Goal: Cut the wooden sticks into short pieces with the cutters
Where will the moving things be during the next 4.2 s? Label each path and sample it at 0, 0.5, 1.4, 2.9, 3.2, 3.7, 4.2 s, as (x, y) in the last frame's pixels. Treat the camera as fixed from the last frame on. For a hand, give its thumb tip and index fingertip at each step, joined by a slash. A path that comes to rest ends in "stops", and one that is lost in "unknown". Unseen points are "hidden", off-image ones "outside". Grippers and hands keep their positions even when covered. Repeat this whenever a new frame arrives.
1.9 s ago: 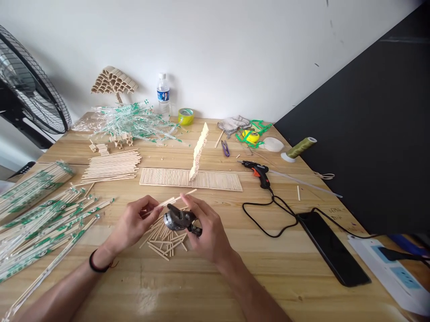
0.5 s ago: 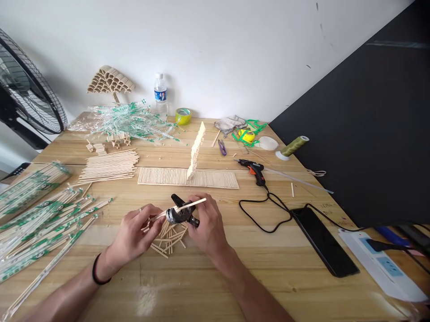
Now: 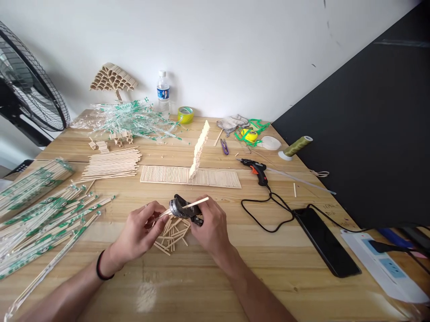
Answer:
grey metal cutters with black handles: (183, 209) (184, 206) (175, 218) (207, 196) (204, 199) (197, 206) (200, 207)
wooden measuring stick with thickened ends: (159, 217) (146, 204) (133, 210) (156, 207) (159, 210) (162, 214) (160, 211)
thin wooden stick: (187, 206) (182, 199) (161, 191) (176, 206) stops
left hand: (165, 215)/(165, 218) (155, 196)/(153, 192) (157, 206)/(164, 202) (162, 205)/(162, 208) (166, 209)/(168, 210) (167, 213)/(171, 212) (167, 211)/(166, 213)
right hand: (195, 214)/(191, 210) (194, 216)/(194, 213) (184, 224)/(183, 222) (192, 201)/(191, 207) (191, 202)/(191, 209) (190, 209)/(195, 215) (189, 210)/(189, 209)

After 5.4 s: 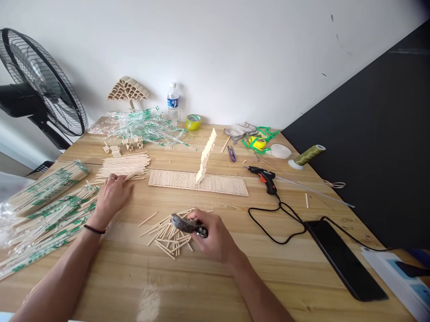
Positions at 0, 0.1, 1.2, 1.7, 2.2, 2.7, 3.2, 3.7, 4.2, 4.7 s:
grey metal cutters with black handles: (188, 225) (185, 228) (195, 221) (224, 207) (229, 201) (238, 195) (236, 194) (234, 195) (235, 197) (203, 206)
wooden measuring stick with thickened ends: hidden hidden (162, 213) (150, 204) (149, 206) (152, 194) (152, 203) (154, 206) (152, 210) (155, 204)
long thin wooden stick: hidden hidden hidden (181, 201) (184, 192) (186, 198) (186, 201) (186, 204) (186, 205) (186, 186)
left hand: (131, 183)/(126, 178) (130, 183)/(127, 179) (169, 212)/(176, 218) (163, 206)/(162, 199) (161, 208)/(152, 210) (154, 193)/(150, 205) (157, 202)/(156, 208) (160, 209)/(170, 205) (167, 207)/(163, 215) (162, 203)/(159, 210)
right hand: (192, 231)/(189, 228) (192, 233)/(188, 228) (189, 224)/(186, 223) (205, 208)/(202, 210) (209, 204)/(207, 205) (218, 200)/(216, 203) (218, 199)/(218, 204) (215, 198)/(216, 210) (216, 198)/(216, 209) (207, 211)/(203, 202)

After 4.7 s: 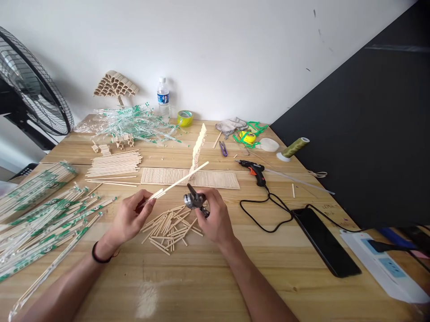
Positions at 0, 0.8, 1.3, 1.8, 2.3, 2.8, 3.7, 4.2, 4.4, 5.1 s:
grey metal cutters with black handles: (196, 201) (181, 214) (186, 205) (182, 214) (180, 224) (179, 223) (175, 217) (184, 218) (190, 212) (188, 211)
wooden measuring stick with thickened ends: (147, 202) (160, 216) (151, 205) (138, 204) (138, 204) (138, 204) (138, 204) (138, 204) (138, 204) (151, 207)
long thin wooden stick: (178, 182) (201, 203) (193, 192) (184, 195) (178, 200) (177, 200) (160, 183) (189, 203) (194, 201) (189, 198)
left hand: (154, 201)/(152, 208) (164, 215)/(171, 212) (160, 204)/(164, 204) (161, 216)/(171, 198) (167, 225)/(177, 213) (169, 223)/(177, 213) (156, 200)/(160, 202) (168, 219)/(173, 226) (159, 208)/(165, 207) (160, 207)/(162, 206)
right hand: (200, 206)/(196, 197) (190, 215)/(185, 206) (194, 211)/(193, 211) (189, 221)/(189, 217) (182, 230)/(181, 224) (181, 229)/(181, 223) (183, 225)/(184, 223) (184, 224)/(177, 202) (188, 217)/(181, 204) (189, 216)/(184, 193)

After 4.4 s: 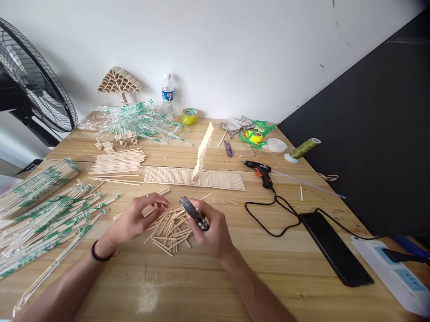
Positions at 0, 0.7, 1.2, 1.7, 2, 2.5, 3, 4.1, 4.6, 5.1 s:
grey metal cutters with black handles: (193, 213) (191, 211) (201, 210) (195, 211) (187, 216) (185, 219) (184, 219) (190, 238) (188, 245) (184, 242)
wooden measuring stick with thickened ends: (142, 204) (154, 207) (151, 202) (153, 206) (155, 208) (158, 208) (158, 208) (157, 210) stops
long thin wooden stick: (198, 201) (193, 199) (198, 197) (193, 197) (190, 199) (190, 200) (189, 201) (188, 207) (190, 211) (186, 206)
right hand: (191, 218)/(184, 205) (192, 217)/(187, 193) (195, 212)/(190, 200) (194, 216)/(189, 193) (191, 222)/(185, 193) (191, 224)/(183, 194) (191, 226)/(182, 193) (189, 227)/(179, 212) (184, 234)/(176, 215) (188, 231)/(176, 214)

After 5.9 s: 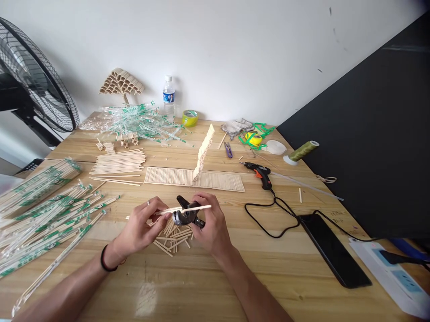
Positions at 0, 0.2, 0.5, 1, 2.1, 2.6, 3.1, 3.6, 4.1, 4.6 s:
grey metal cutters with black handles: (187, 215) (187, 214) (186, 213) (185, 208) (181, 222) (180, 225) (189, 211) (191, 212) (204, 204) (209, 204)
wooden measuring stick with thickened ends: (157, 213) (157, 214) (158, 216) (159, 214) (144, 205) (144, 205) (144, 205) (144, 205) (146, 202) (163, 205)
long thin wooden stick: (188, 209) (189, 209) (189, 208) (189, 205) (177, 208) (177, 217) hidden hidden hidden hidden
left hand: (167, 213)/(168, 215) (168, 214)/(170, 216) (168, 214)/(170, 215) (168, 213)/(171, 213) (174, 228)/(184, 212) (174, 225)/(181, 215) (162, 201)/(164, 202) (171, 218)/(178, 223) (152, 197)/(151, 198) (165, 206)/(166, 210)
right hand: (196, 216)/(191, 204) (196, 217)/(191, 203) (196, 216)/(191, 203) (194, 213)/(193, 209) (186, 228)/(186, 222) (183, 228)/(185, 226) (191, 218)/(190, 215) (187, 218)/(186, 220) (194, 208)/(194, 216) (195, 205)/(195, 213)

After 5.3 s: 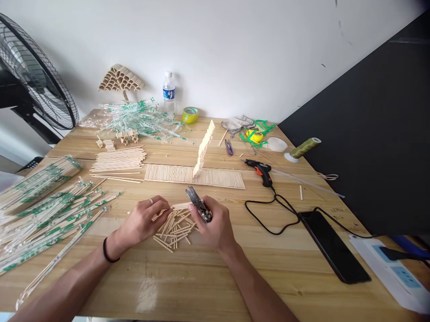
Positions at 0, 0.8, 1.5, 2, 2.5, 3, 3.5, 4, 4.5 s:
grey metal cutters with black handles: (198, 204) (186, 210) (191, 213) (192, 212) (196, 212) (195, 213) (196, 211) (218, 195) (200, 207)
wooden measuring stick with thickened ends: (160, 209) (153, 207) (152, 207) (152, 207) (153, 207) (153, 208) (154, 207) stops
right hand: (194, 207)/(202, 216) (191, 215)/(189, 212) (191, 216)/(183, 202) (190, 215)/(185, 205) (192, 214)/(183, 204) (191, 214)/(184, 205) (193, 212)/(187, 203) (203, 198)/(201, 203) (193, 210)/(186, 203)

